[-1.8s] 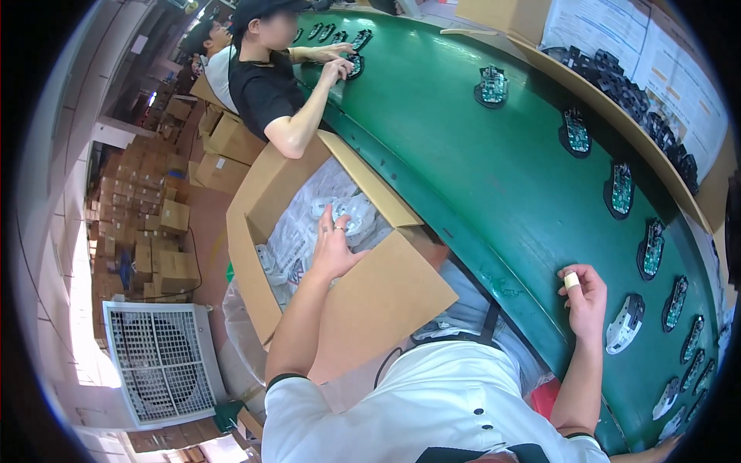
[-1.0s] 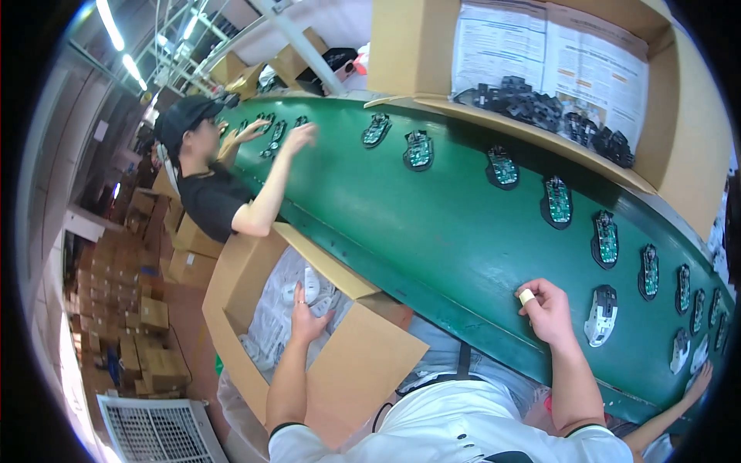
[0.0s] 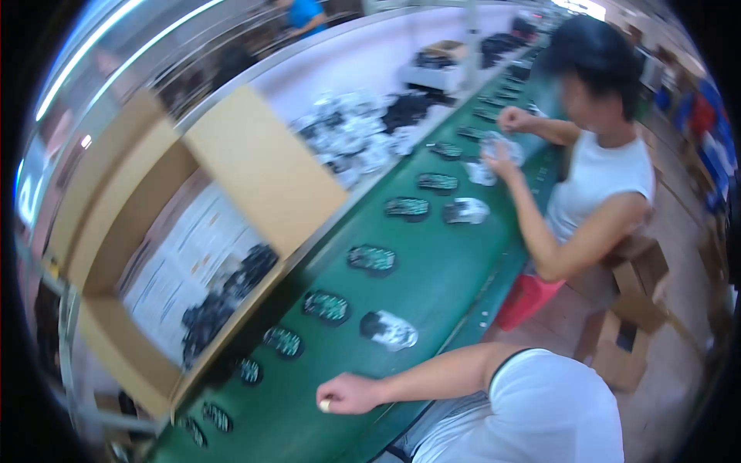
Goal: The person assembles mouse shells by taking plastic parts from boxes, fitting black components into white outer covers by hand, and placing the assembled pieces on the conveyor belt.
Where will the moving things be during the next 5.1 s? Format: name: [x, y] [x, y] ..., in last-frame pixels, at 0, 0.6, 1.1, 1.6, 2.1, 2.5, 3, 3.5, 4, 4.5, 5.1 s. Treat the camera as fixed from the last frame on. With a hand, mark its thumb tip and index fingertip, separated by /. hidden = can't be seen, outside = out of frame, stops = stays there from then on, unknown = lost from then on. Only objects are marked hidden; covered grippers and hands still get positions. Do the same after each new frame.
left hand: outside outside outside [233, 458]/[219, 444] [217, 425]/[212, 406] [209, 460]/[203, 441] outside outside outside outside outside

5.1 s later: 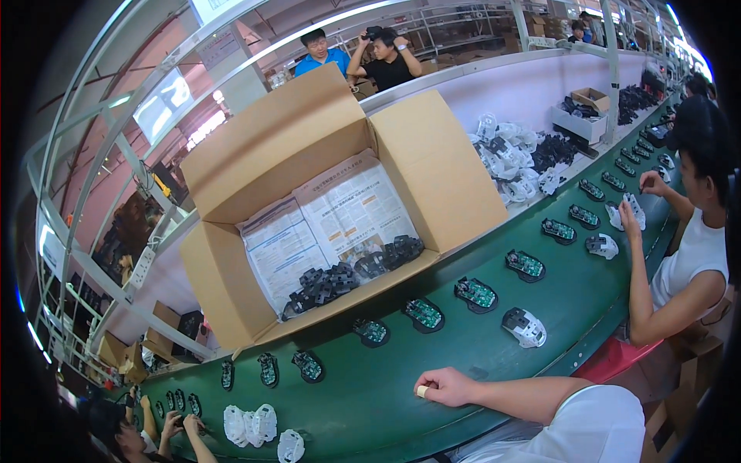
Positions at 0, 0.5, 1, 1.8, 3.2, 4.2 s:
left hand: outside [195, 418]/[205, 409] outside/[248, 453] [301, 451]/[288, 434] outside outside

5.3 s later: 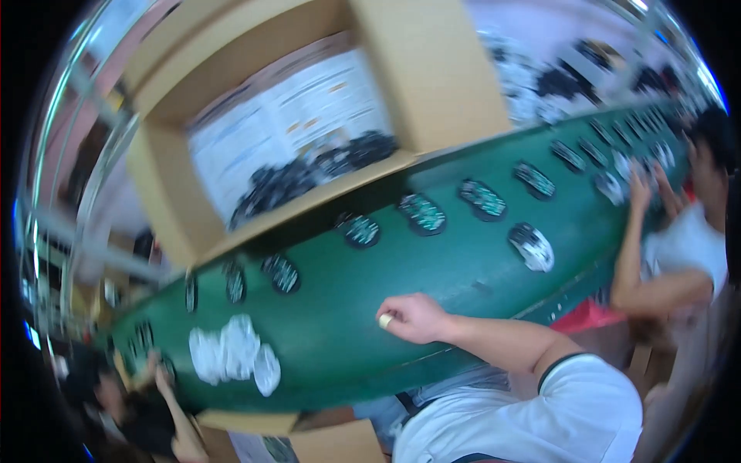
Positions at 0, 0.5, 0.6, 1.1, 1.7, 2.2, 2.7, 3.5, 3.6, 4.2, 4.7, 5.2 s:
small bunch of white mouse covers: hidden [206, 396] [175, 382] [184, 359] [193, 337] stops
white mouse cover: [266, 369] [266, 369] [266, 369] [266, 369] [266, 369] [266, 369] [266, 369] [274, 351] [274, 350] [317, 325] [348, 344] [337, 334]
black plastic mouse insert: hidden hidden hidden hidden hidden hidden hidden [406, 272] [409, 278] [385, 275] [381, 306] [362, 306]
left hand: [233, 374]/[220, 362] [195, 382]/[181, 372] [160, 370]/[151, 362] [205, 308]/[200, 303] [342, 351]/[332, 334] [348, 348]/[336, 330] [353, 340]/[341, 319] [316, 367]/[288, 342] [311, 369]/[293, 344] [321, 314]/[309, 296] [347, 351]/[336, 319] [349, 352]/[326, 320]
right hand: [384, 320]/[382, 316] [392, 311]/[388, 306] [378, 314]/[376, 310] [374, 310]/[375, 310] [381, 346]/[380, 343] [332, 209]/[330, 205] [355, 143]/[362, 129] [416, 280]/[397, 253] [423, 287]/[399, 256] [394, 282]/[379, 258] [381, 276]/[360, 292] [371, 308]/[353, 295]

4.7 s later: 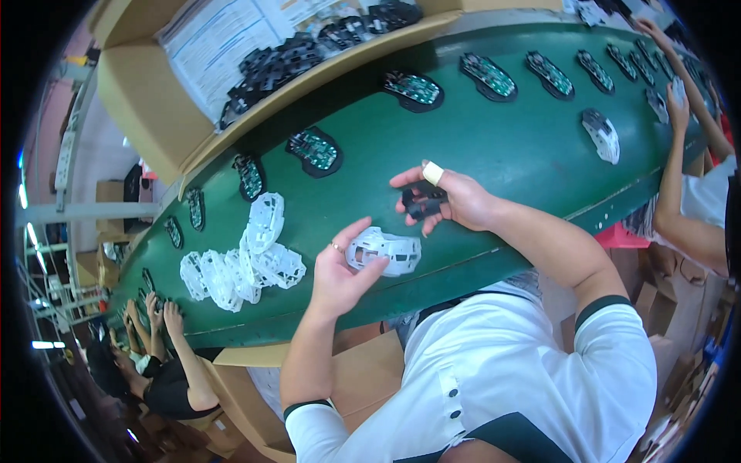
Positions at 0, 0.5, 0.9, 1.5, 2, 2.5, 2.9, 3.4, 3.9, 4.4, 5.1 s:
white mouse cover: [384, 251] [370, 240] [377, 243] [377, 264] [371, 252] [357, 262] [386, 211] [394, 199] stops
black plastic mouse insert: [423, 200] [405, 199] [396, 239] [404, 246] [393, 253] [368, 262] [389, 185] [391, 172] stops
left hand: [382, 260]/[365, 220] [385, 261]/[353, 222] [393, 265]/[360, 219] [400, 290]/[378, 233] [375, 257]/[365, 224] [355, 251]/[350, 255] [388, 311]/[397, 313] [402, 354]/[395, 339] [398, 343]/[387, 343] [401, 329]/[393, 327] [397, 322]/[390, 319]
right hand: [424, 161]/[394, 183] [419, 201]/[391, 186] [389, 270]/[377, 190] [401, 280]/[372, 237] [391, 269]/[365, 239] [377, 275]/[378, 259] [393, 190]/[397, 162] [405, 370]/[383, 368] [408, 352]/[399, 335] [384, 339]/[381, 336] [381, 346]/[376, 338]

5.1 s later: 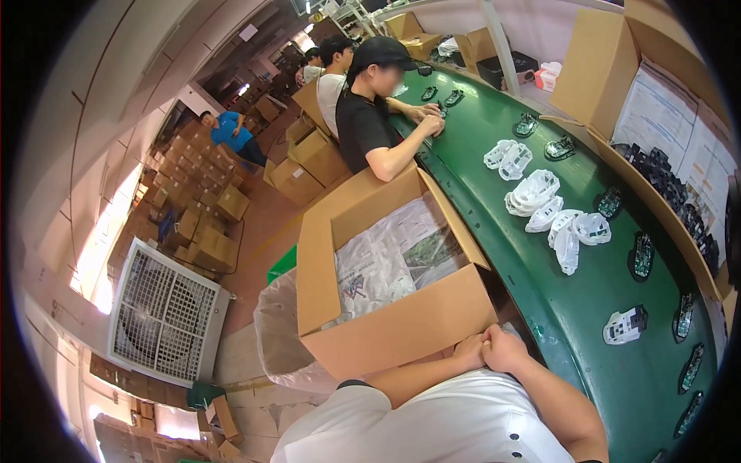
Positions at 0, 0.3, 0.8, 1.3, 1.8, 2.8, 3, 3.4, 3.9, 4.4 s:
bunch of white mouse covers: [535, 198] [535, 198] [535, 198] [535, 198] [535, 198] [535, 198] [535, 198] [535, 198] [517, 175] [517, 173]
bunch of white mouse covers: [580, 229] [580, 229] [580, 229] [580, 229] [580, 229] [580, 229] [580, 229] [580, 229] [560, 186] [559, 186]
small pale packet: hidden hidden hidden [395, 303] [195, 357] hidden hidden hidden hidden hidden
left hand: [498, 352]/[495, 344] [501, 349]/[499, 343] [502, 349]/[497, 349] [372, 307]/[368, 314] [195, 362]/[198, 365] [197, 365]/[193, 375] [215, 300]/[198, 307] [577, 274]/[600, 243] [556, 221]/[557, 199] [559, 218]/[563, 192]
right hand: [487, 343]/[489, 337] [483, 345]/[488, 337] [487, 333]/[495, 334] [479, 356]/[487, 349] [479, 357]/[486, 347] [483, 348]/[491, 345] [477, 349]/[487, 344] [473, 347]/[477, 343] [639, 332]/[665, 316] [617, 315]/[643, 308]

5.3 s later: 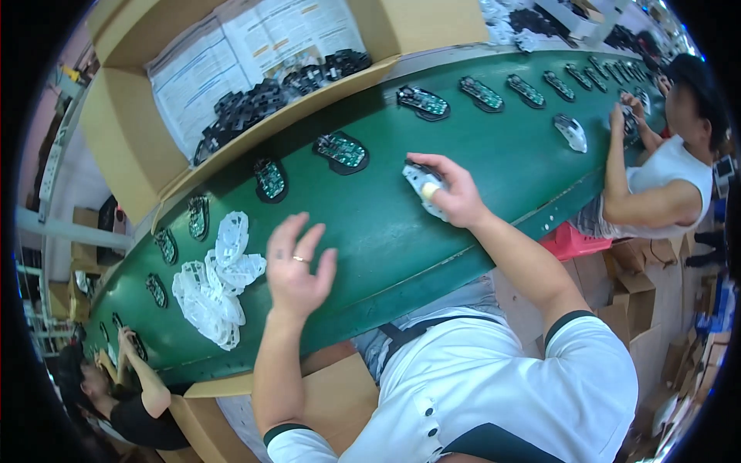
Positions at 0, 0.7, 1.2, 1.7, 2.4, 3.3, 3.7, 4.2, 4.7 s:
white mouse cover: [426, 189] [396, 185] [446, 166] [492, 151] [499, 153] stops
black plastic mouse insert: [417, 168] hidden hidden [483, 132] [495, 135] stops
white mouse cover: [247, 269] [247, 269] [247, 269] [247, 269] [249, 247] [304, 204] [336, 197] [355, 223] [352, 246]
black plastic mouse insert: hidden hidden hidden hidden hidden [369, 192] [376, 175] [367, 196] [371, 210]
left hand: [327, 252]/[320, 228] [398, 189]/[378, 164] [390, 202]/[384, 180] [375, 265]/[373, 244] [258, 258]/[228, 225] [306, 204]/[293, 192] [353, 203]/[317, 176] [334, 203]/[345, 189] [346, 201]/[355, 187]
right hand: [424, 191]/[416, 158] [405, 179]/[388, 163] [462, 156]/[475, 126] [457, 167]/[457, 140] [344, 77]/[345, 71] [375, 211]/[364, 189] [387, 199]/[373, 168] [385, 211]/[361, 183] [378, 235]/[358, 200]

